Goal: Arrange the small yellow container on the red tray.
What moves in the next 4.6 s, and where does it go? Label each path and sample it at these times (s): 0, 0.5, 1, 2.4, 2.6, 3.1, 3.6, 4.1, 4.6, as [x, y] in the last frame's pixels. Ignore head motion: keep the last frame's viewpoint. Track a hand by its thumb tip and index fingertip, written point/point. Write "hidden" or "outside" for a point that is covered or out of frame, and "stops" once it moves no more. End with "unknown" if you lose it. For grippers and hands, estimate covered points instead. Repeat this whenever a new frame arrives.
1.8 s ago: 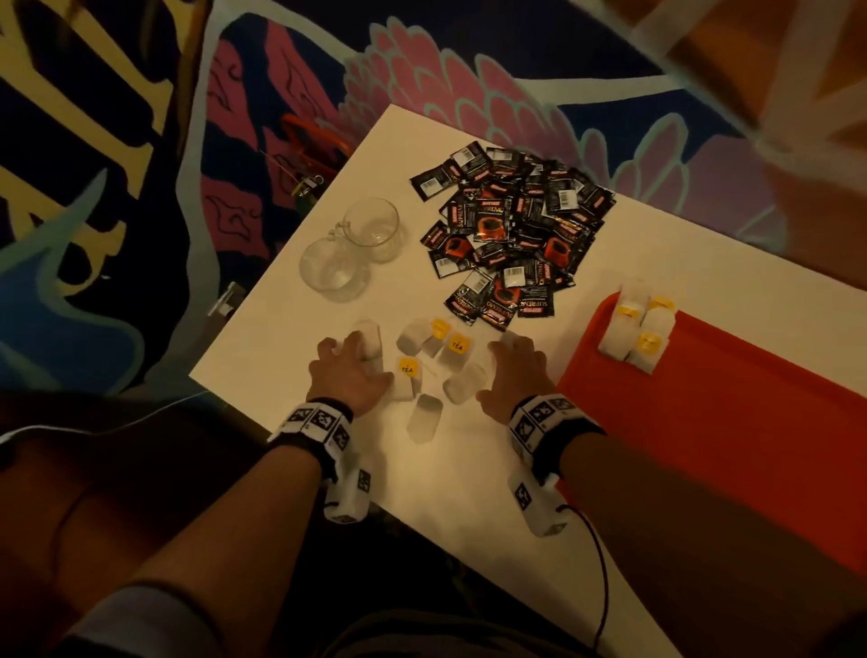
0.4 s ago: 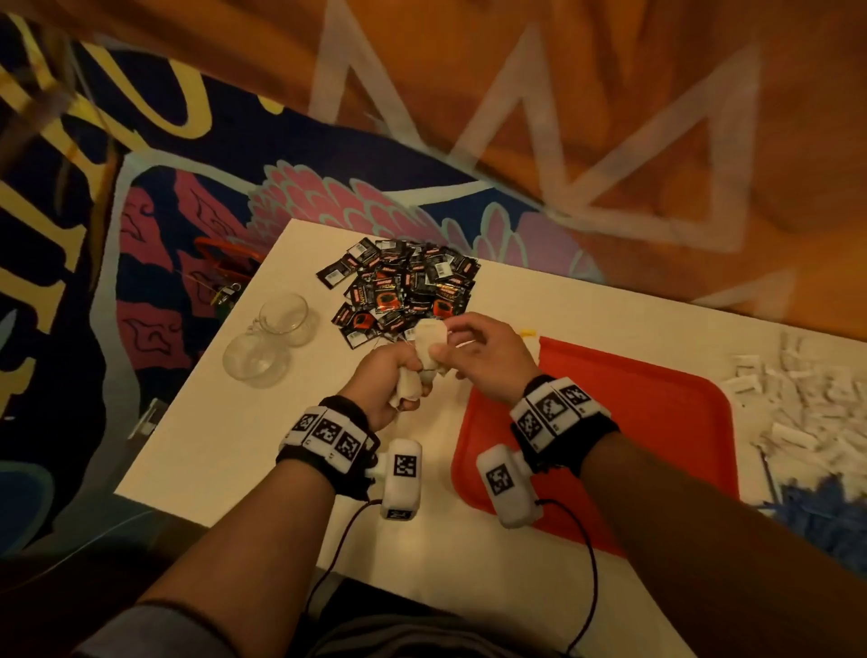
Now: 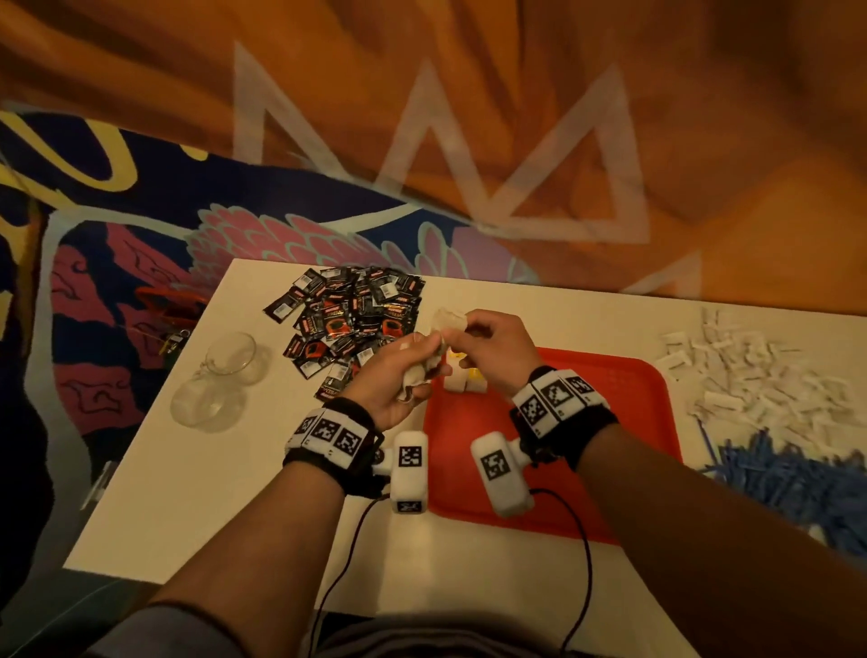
white tea bag with yellow tag: [448, 323] [490, 326] [491, 324] [454, 388] stops
white tea bag with yellow tag: hidden hidden hidden hidden hidden [454, 369] [502, 340] [499, 333] [506, 326]
bunch of tea bags: [413, 377] [432, 319] [450, 313] [372, 392] [388, 398] [441, 378] [449, 380] [456, 320] [465, 314]
left hand: [437, 335]/[439, 343] [468, 312]/[470, 310] [486, 308]/[486, 312] [392, 375]/[396, 377] [401, 362]/[410, 373] [450, 321]/[470, 357] [468, 349]/[475, 351] [486, 313]/[491, 316] [497, 307]/[494, 321]
right hand: [443, 332]/[445, 337] [491, 324]/[499, 318] [490, 336]/[499, 329] [456, 397]/[464, 400] [462, 396]/[468, 400] [462, 373]/[457, 358] [508, 327]/[512, 327] [511, 337]/[513, 323] [497, 334]/[501, 334]

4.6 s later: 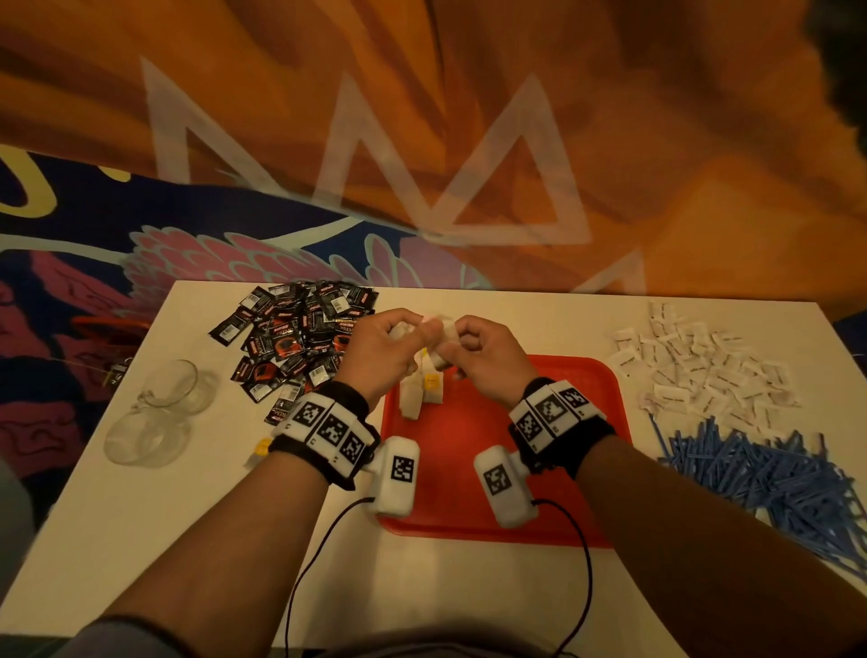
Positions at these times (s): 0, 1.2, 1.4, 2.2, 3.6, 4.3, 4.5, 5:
white tea bag with yellow tag: [443, 339] [439, 398] [435, 405] stops
white tea bag with yellow tag: hidden hidden hidden hidden [418, 345] [432, 348] [422, 346] [404, 388]
bunch of tea bags: [401, 330] hidden hidden hidden [394, 386] hidden hidden hidden
left hand: [433, 321]/[431, 336] [392, 419]/[400, 418] [397, 418]/[404, 406] [408, 416]/[409, 404] [389, 313]/[420, 347] [423, 331]/[424, 332] [410, 325]/[412, 329] [362, 368]/[370, 369]
right hand: [437, 348]/[440, 348] [443, 404]/[447, 405] [438, 408]/[442, 408] [440, 401]/[446, 396] [443, 343]/[434, 338] [430, 343]/[430, 334] [416, 356]/[420, 355] [404, 399]/[414, 399]

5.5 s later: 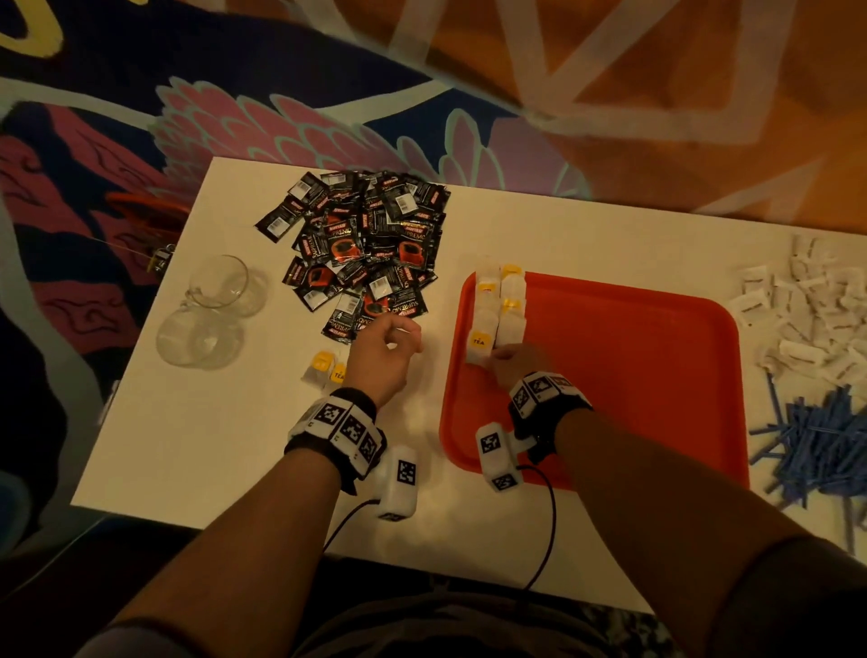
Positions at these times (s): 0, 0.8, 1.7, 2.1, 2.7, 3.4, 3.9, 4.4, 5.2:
white tea bag with yellow tag: hidden hidden [572, 277] [569, 275] [554, 286] [546, 296] [522, 345] [510, 345] [510, 346]
left hand: [408, 333]/[417, 335] [430, 289]/[452, 315] [533, 255]/[539, 265] [545, 257]/[544, 253] [522, 239]/[525, 248] [531, 282]/[530, 283] [470, 349]/[474, 348] [482, 356]/[479, 347] [492, 366]/[496, 344]
right hand: [481, 353]/[483, 357] [485, 337]/[487, 327] [562, 272]/[573, 278] [566, 305]/[572, 252] [536, 303]/[540, 304] [531, 314]/[534, 321] [518, 355]/[523, 358] [515, 349]/[527, 345] [503, 344]/[526, 315]

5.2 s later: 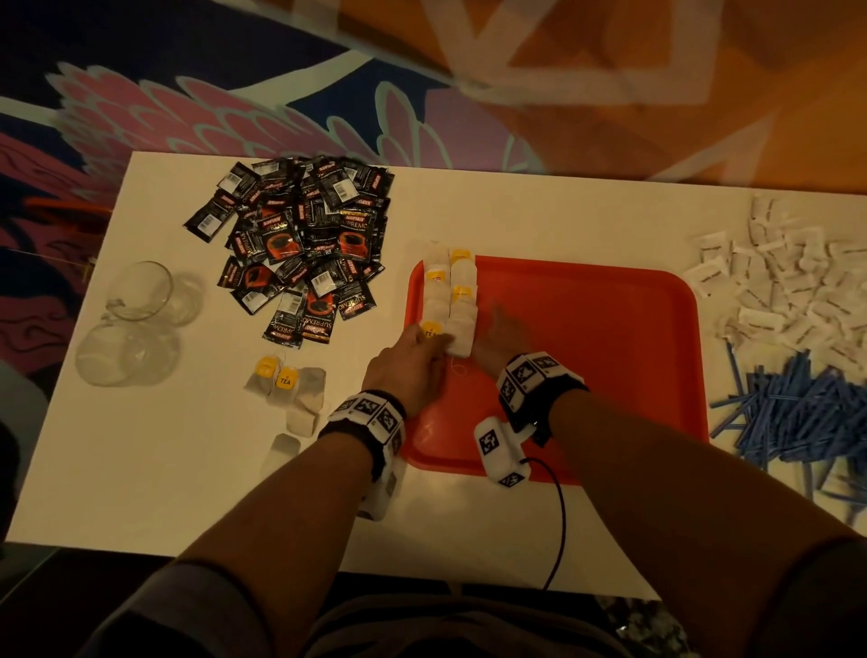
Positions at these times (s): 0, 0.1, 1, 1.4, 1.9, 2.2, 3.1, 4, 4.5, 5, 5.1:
white tea bag with yellow tag: hidden hidden [473, 317] [490, 289] [493, 281] [486, 287] [426, 348] [430, 358] stops
bunch of tea bags: [286, 384] [286, 384] [286, 384] [286, 384] [286, 384] [286, 384] [286, 384] [291, 384] [287, 409] [297, 414] [291, 404]
left hand: [443, 359]/[448, 335] [440, 343]/[436, 336] [469, 297]/[486, 299] [492, 300]/[495, 270] [496, 290]/[490, 284] [479, 270]/[488, 268] [369, 326]/[371, 318] [297, 380]/[297, 360] [288, 471]/[311, 405] [291, 426]/[296, 422] [294, 416]/[295, 415]
right hand: [456, 334]/[480, 301] [463, 343]/[475, 300] [486, 321]/[479, 312] [517, 278]/[517, 266] [504, 273]/[512, 269] [491, 281]/[505, 259] [433, 355]/[435, 355] [429, 368]/[453, 366] [421, 395]/[431, 384] [404, 401]/[411, 395] [401, 398]/[402, 394]

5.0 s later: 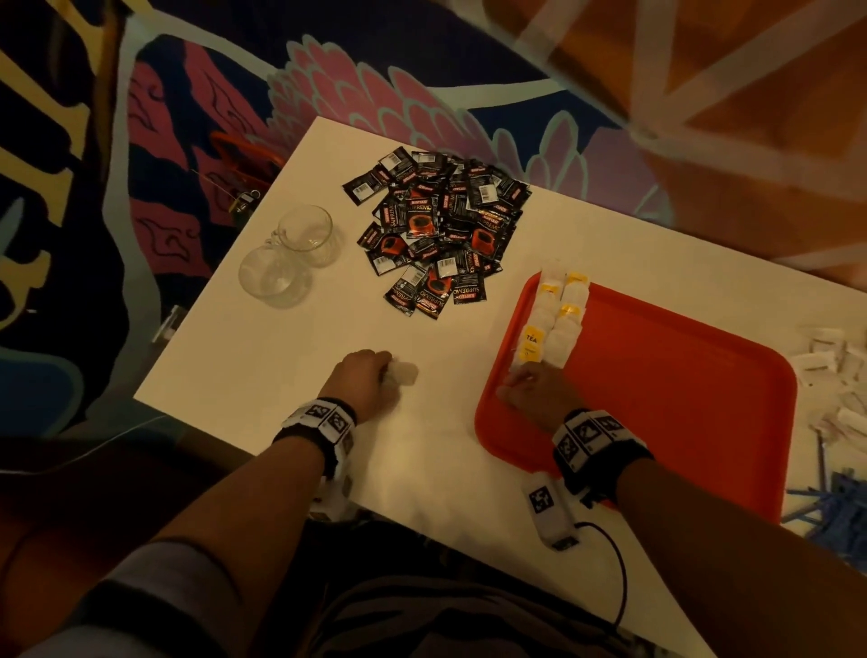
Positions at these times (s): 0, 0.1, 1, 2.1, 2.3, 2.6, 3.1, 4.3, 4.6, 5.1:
white tea bag with yellow tag: hidden hidden [571, 286] [617, 290] [623, 287] [623, 291] [630, 293] [545, 372] stops
bunch of tea bags: [398, 372] [400, 360] [571, 317] [585, 285] [584, 276] [587, 277] [603, 276] hidden hidden [502, 354]
left hand: [386, 381]/[390, 379] [394, 373]/[395, 372] [570, 254]/[595, 282] [614, 293]/[618, 284] [612, 279]/[616, 282] [613, 284]/[615, 287] [622, 281]/[626, 284] [506, 383]/[514, 365] [512, 379]/[516, 361] [535, 353]/[520, 365]
right hand: [495, 389]/[503, 385] [495, 385]/[499, 381] [575, 289]/[592, 286] [611, 300]/[635, 274] [612, 297]/[631, 269] [636, 285]/[665, 265] [617, 298]/[634, 301] [550, 373]/[552, 375] [545, 371]/[552, 375] [558, 367]/[566, 365]

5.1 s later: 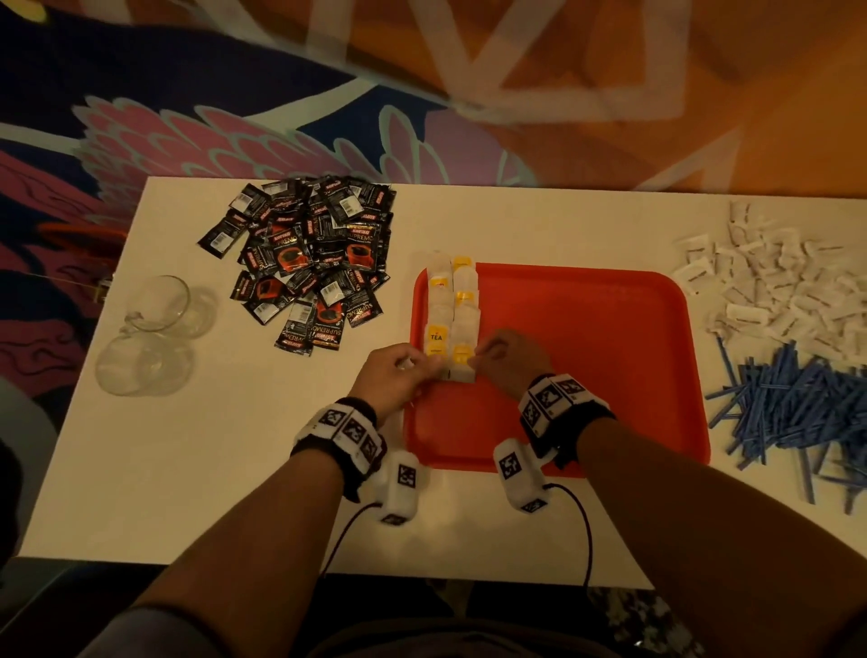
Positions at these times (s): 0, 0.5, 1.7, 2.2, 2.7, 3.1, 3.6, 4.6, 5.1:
white tea bag with yellow tag: hidden [446, 344] [556, 283] [534, 279] [474, 295] [440, 375] [431, 383] [441, 389] hidden
white tea bag with yellow tag: hidden hidden hidden hidden hidden hidden hidden [438, 327] [483, 293]
bunch of tea bags: [405, 365] [432, 356] hidden hidden hidden hidden hidden [420, 354] [443, 335]
left hand: [440, 352]/[432, 368] [450, 281]/[475, 312] [536, 286]/[542, 288] [519, 294]/[517, 295] [458, 276]/[462, 271] [390, 329]/[393, 342] [364, 358]/[371, 366] [449, 298]/[467, 305] [473, 262]/[487, 282]
right hand: [470, 357]/[477, 352] [462, 344]/[455, 323] [551, 257]/[564, 245] [527, 275]/[543, 255] [468, 308]/[479, 304] [444, 379]/[453, 374] [434, 389]/[457, 385] [458, 325]/[452, 314] [502, 280]/[502, 274]

